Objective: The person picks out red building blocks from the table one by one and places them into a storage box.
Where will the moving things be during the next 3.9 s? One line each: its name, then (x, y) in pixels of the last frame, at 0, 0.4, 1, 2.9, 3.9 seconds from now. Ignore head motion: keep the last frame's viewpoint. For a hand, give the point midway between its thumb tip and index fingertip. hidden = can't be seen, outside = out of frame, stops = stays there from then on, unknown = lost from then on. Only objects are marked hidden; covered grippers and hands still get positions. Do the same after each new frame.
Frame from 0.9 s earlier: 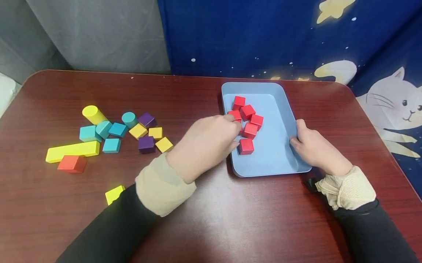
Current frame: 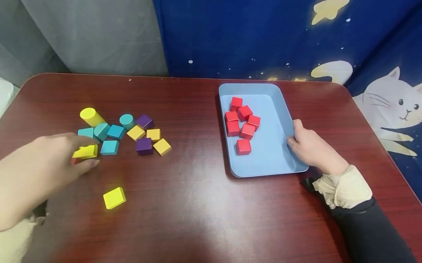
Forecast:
left hand: (93, 158) (67, 165) (68, 170) unknown

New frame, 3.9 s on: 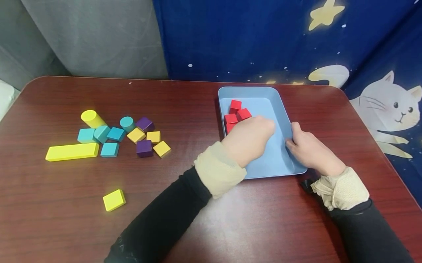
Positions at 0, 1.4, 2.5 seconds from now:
left hand: (263, 141) (269, 135) (278, 138)

